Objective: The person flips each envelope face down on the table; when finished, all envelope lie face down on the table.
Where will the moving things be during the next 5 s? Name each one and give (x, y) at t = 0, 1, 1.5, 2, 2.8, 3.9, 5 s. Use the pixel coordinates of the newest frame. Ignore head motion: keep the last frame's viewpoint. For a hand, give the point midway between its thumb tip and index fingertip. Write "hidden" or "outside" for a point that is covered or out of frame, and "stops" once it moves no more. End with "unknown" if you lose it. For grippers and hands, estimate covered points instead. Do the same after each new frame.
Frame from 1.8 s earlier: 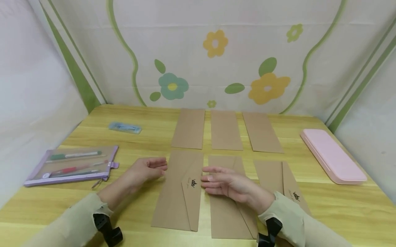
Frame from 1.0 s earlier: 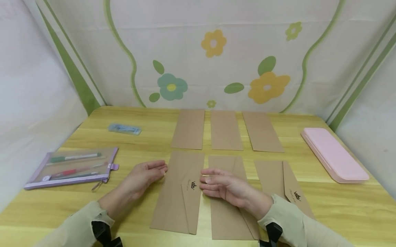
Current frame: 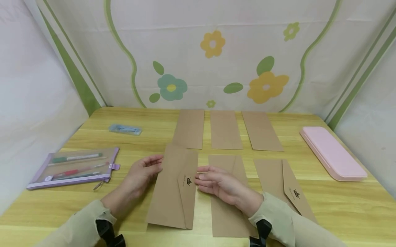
brown envelope with crown logo: (176, 183) (174, 177) (176, 174) (181, 176) (185, 177) (182, 170) (179, 178)
left hand: (161, 163) (169, 150) (175, 148) (181, 148) (188, 151) (160, 150) (163, 167)
right hand: (198, 176) (187, 175) (186, 174) (186, 173) (186, 169) (199, 165) (197, 178)

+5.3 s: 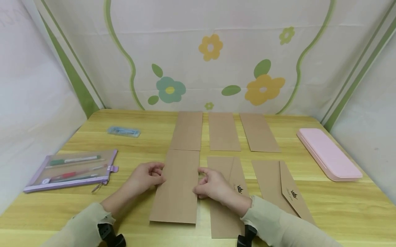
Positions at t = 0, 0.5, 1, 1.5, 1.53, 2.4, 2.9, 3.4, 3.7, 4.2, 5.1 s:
brown envelope with crown logo: (228, 193) (228, 193) (228, 193) (228, 193) (228, 193) (228, 193) (228, 193) (228, 189) (226, 186) (222, 181) (222, 180)
left hand: (164, 174) (164, 177) (169, 170) (192, 170) (194, 170) (209, 173) (208, 173) (210, 168) (210, 165) (211, 157) (220, 150)
right hand: (195, 181) (194, 183) (199, 176) (226, 167) (228, 167) (250, 180) (247, 179) (246, 178) (243, 176) (234, 175) (225, 172)

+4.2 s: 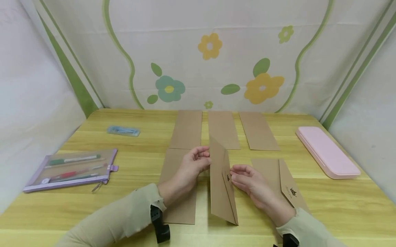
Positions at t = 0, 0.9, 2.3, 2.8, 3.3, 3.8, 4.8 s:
brown envelope with crown logo: (222, 180) (222, 179) (228, 179) (229, 169) (227, 166) (225, 172) (230, 184)
left hand: (211, 156) (219, 149) (228, 152) (222, 156) (204, 154) (205, 155) (211, 163)
right hand: (234, 174) (224, 171) (231, 169) (241, 161) (244, 160) (244, 163) (243, 175)

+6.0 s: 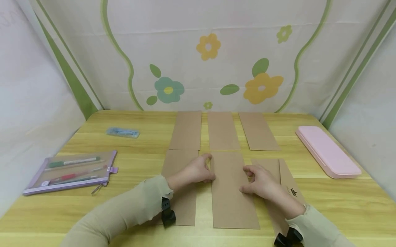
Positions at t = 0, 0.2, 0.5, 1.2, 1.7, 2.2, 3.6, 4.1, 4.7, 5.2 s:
brown envelope with crown logo: (281, 195) (281, 195) (281, 195) (281, 195) (281, 195) (281, 195) (272, 183) (268, 180) (265, 177) (265, 178)
left hand: (214, 167) (217, 164) (226, 163) (257, 170) (262, 175) (260, 173) (258, 158) (260, 151) (260, 147) (261, 147)
right hand: (243, 180) (244, 178) (256, 170) (294, 173) (297, 178) (296, 179) (286, 168) (271, 168) (264, 168) (265, 170)

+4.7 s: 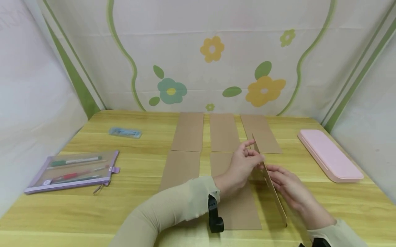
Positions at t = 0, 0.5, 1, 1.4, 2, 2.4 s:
brown envelope with crown logo: (268, 179) (268, 180) (269, 181) (269, 181) (273, 182) (276, 175)
left hand: (263, 149) (264, 149) (266, 150) (267, 150) (272, 154) (261, 157)
right hand: (267, 170) (267, 173) (271, 170) (271, 170) (279, 170) (290, 164)

